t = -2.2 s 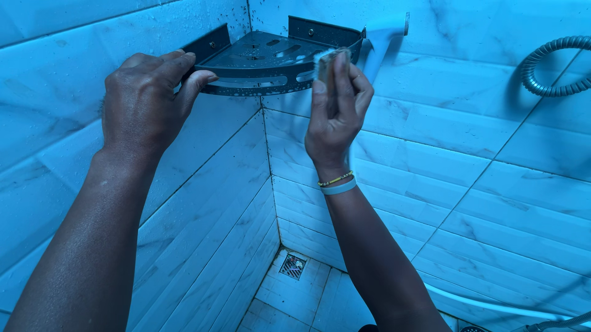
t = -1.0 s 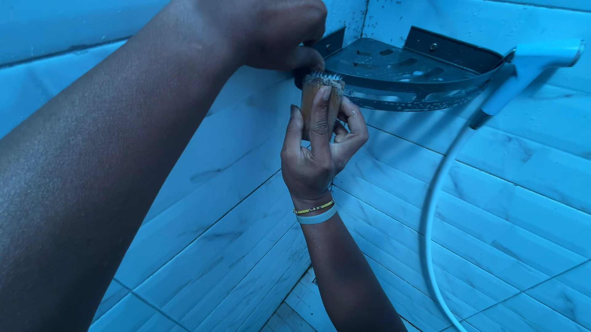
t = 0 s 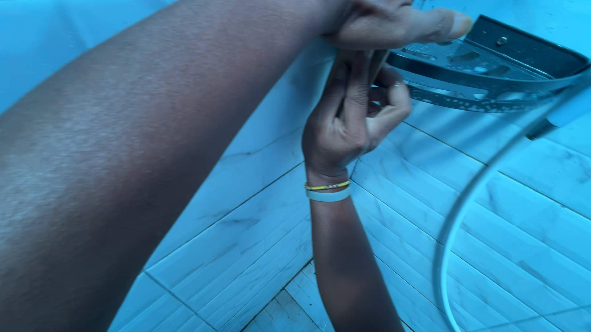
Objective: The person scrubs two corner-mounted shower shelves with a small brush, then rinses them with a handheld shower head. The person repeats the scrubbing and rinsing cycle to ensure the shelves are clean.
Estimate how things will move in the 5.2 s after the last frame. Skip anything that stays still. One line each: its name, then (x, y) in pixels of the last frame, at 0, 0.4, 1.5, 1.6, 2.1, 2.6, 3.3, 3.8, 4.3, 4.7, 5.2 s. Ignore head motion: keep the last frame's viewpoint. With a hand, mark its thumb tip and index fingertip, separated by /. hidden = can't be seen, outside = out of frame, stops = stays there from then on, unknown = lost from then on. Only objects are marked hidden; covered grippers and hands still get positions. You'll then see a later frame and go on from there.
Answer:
small wooden scrub brush: (360, 72) (361, 81) outside (547, 123) (558, 119) (563, 103) (492, 80) (425, 83) (538, 101) (535, 97) (537, 106)
left hand: (419, 59)/(371, 44) (434, 51)/(373, 40) (397, 72)/(344, 41) (396, 69)/(341, 39) (403, 66)/(353, 33) (407, 62)/(353, 29) (395, 50)/(341, 26) (399, 53)/(356, 31) (380, 55)/(325, 35) (379, 49)/(325, 24) (380, 51)/(318, 24)
right hand: (345, 76)/(361, 57) (352, 87)/(369, 68) (576, 123)/outside (555, 123)/outside (564, 116)/outside (535, 103)/outside (465, 83)/(529, 51) (431, 84)/(477, 59) (499, 101)/(557, 84) (550, 95)/outside (544, 101)/outside

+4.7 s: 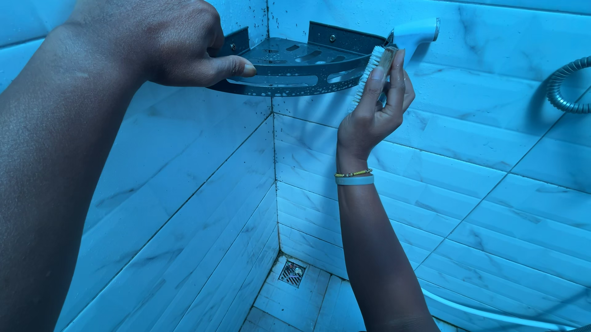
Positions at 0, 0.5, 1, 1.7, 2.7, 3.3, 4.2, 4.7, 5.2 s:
small wooden scrub brush: (375, 77) (374, 83) (375, 86) (305, 105) (291, 87) (292, 80) (258, 119) (236, 155) (254, 155)
left hand: (242, 73)/(187, 64) (244, 74)/(180, 66) (251, 79)/(204, 69) (270, 74)/(252, 82) (230, 75)/(174, 64) (217, 80)/(167, 68) (216, 164)/(205, 177) (222, 178)/(214, 191) (222, 182)/(219, 196)
right hand: (382, 72)/(400, 51) (376, 78)/(402, 53) (367, 91)/(391, 75) (311, 127)/(347, 119) (284, 87)/(293, 52) (281, 87)/(288, 48) (260, 128)/(251, 109) (243, 165)/(232, 151) (261, 165)/(247, 156)

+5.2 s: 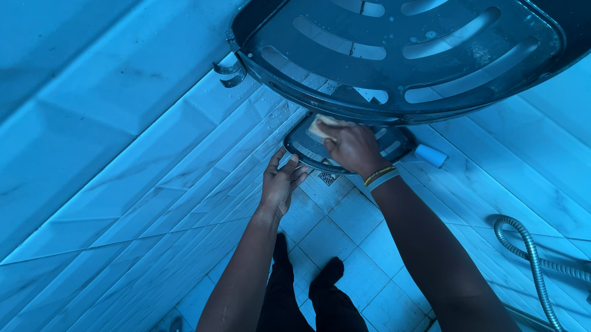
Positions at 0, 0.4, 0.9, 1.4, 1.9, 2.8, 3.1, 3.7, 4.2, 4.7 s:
small wooden scrub brush: (325, 128) (298, 151) (346, 164) (373, 157) (325, 101) (407, 120) (528, 117) (473, 131) (517, 110) hidden
left hand: (295, 156)/(289, 149) (290, 156)/(304, 153) (292, 150)/(307, 156) (293, 159)/(298, 162) (316, 134)/(335, 120) (319, 118)/(342, 128) (320, 117)/(343, 130) (312, 119)/(345, 126) (314, 117)/(344, 129) (316, 120)/(347, 131)
right hand: (328, 142)/(320, 125) (302, 149)/(300, 141) (342, 162)/(351, 163) (381, 170)/(379, 158) (334, 85)/(338, 82) (413, 103)/(413, 104) (532, 110)/(535, 105) (479, 110)/(508, 107) (519, 95)/(573, 89) (501, 102)/(535, 95)

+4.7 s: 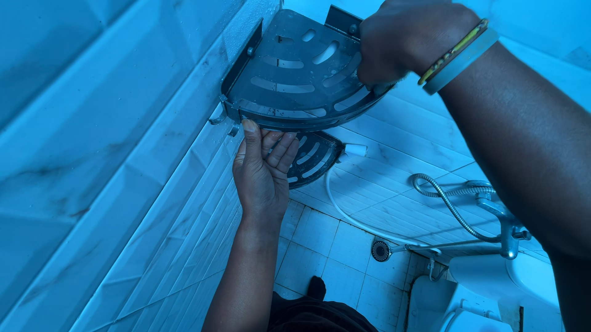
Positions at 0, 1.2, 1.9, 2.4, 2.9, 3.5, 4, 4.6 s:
small wooden scrub brush: hidden hidden hidden (292, 111) (291, 108) (325, 113) (320, 119) (361, 102)
right hand: (369, 74)/(386, 64) (342, 90)/(354, 91) (275, 103)/(301, 97) (274, 97)/(296, 98) (268, 96)/(298, 95) (296, 101)/(304, 107) (303, 101)/(332, 106) (332, 98)/(358, 94)

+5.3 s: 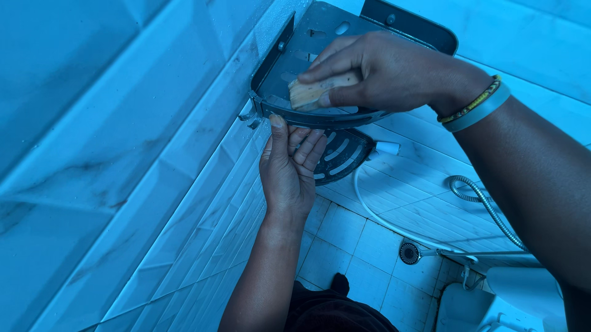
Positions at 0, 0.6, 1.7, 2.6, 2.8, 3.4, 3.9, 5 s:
small wooden scrub brush: (320, 90) (371, 86) (406, 74) (359, 93) (309, 106) (306, 106) (334, 107) (411, 73)
left hand: (276, 122)/(303, 123) (266, 125)/(291, 125) (266, 128)/(291, 129) (264, 130)/(288, 134) (265, 132)/(290, 132) (266, 132)/(291, 131) (267, 131)/(294, 130) (271, 131)/(293, 135)
right hand: (333, 103)/(312, 81) (378, 99)/(352, 90) (409, 96)/(366, 95) (382, 106)/(343, 98) (319, 116)/(289, 103) (316, 117)/(291, 99) (334, 121)/(306, 108) (427, 80)/(398, 67)

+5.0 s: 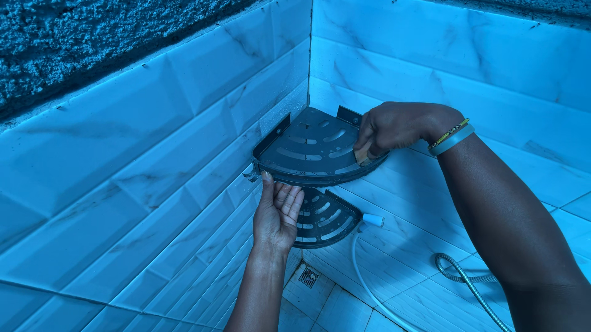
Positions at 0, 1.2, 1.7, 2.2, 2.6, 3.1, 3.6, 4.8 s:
small wooden scrub brush: (365, 151) (378, 140) (373, 148) (363, 157) (357, 161) (359, 160) (364, 159) (336, 169)
left hand: (269, 178)/(285, 185) (372, 149)/(378, 128) (365, 158)/(381, 139) (356, 161)/(368, 149) (347, 169)/(362, 157) (348, 171)/(365, 159) (354, 167)/(370, 158) (328, 177)/(345, 168)
right hand: (373, 156)/(358, 148) (389, 170)/(385, 156) (377, 172)/(385, 160) (371, 181)/(387, 160) (372, 191)/(392, 160) stops

